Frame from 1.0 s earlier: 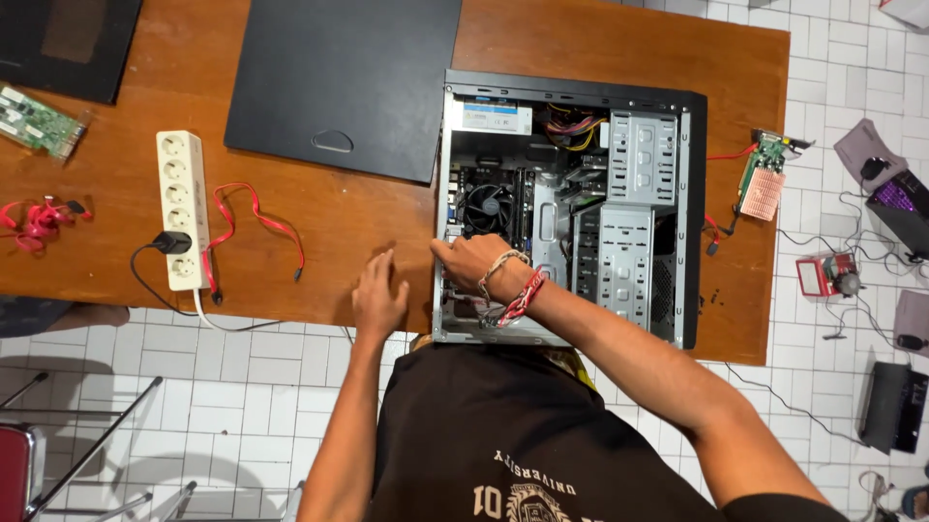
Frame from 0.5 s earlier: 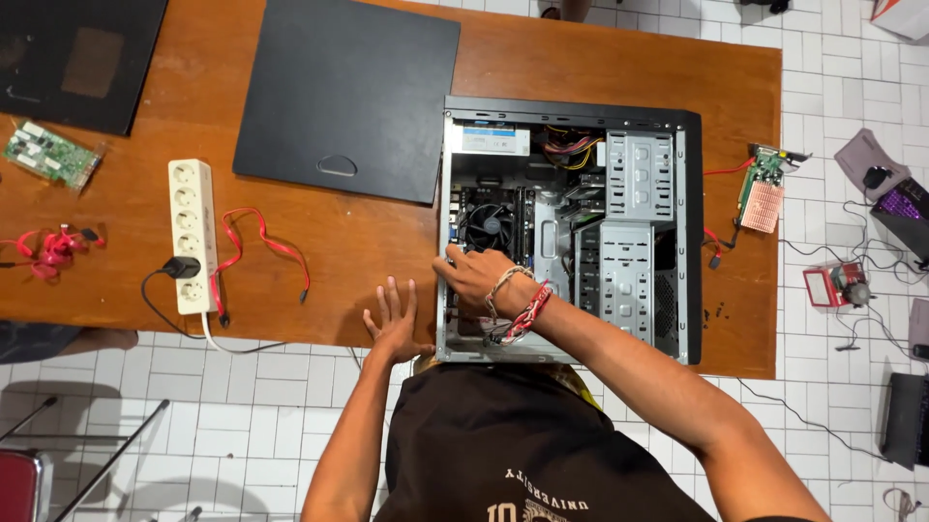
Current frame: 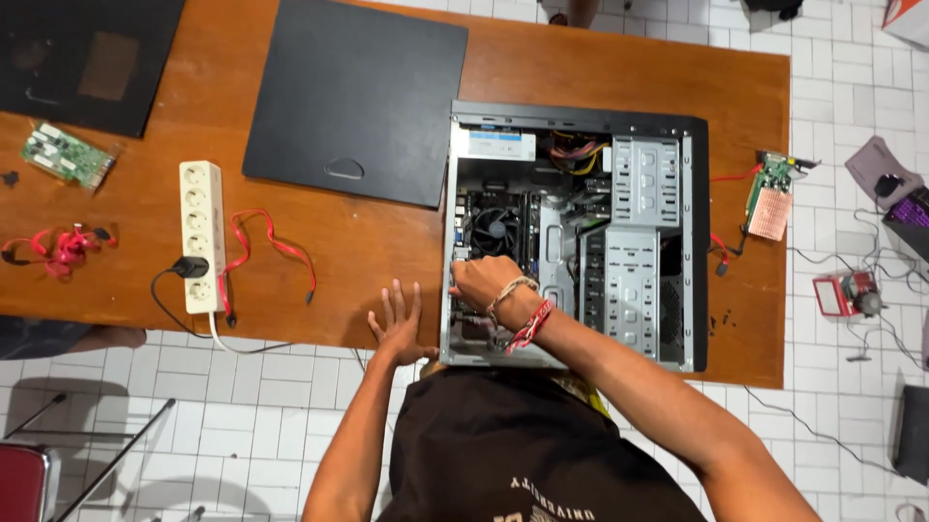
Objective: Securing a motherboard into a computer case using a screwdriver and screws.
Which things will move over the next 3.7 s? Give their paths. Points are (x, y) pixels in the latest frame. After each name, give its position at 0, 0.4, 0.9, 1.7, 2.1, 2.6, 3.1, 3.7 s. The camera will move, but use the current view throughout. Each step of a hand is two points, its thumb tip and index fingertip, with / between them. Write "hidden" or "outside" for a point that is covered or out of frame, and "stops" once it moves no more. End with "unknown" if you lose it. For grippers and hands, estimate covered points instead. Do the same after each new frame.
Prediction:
right hand: (451, 292)/(469, 277) (466, 288)/(454, 271) (453, 287)/(477, 275) (451, 288)/(481, 281) (472, 288)/(446, 268) (453, 293)/(456, 273) (468, 294)/(447, 278) (467, 299)/(452, 268)

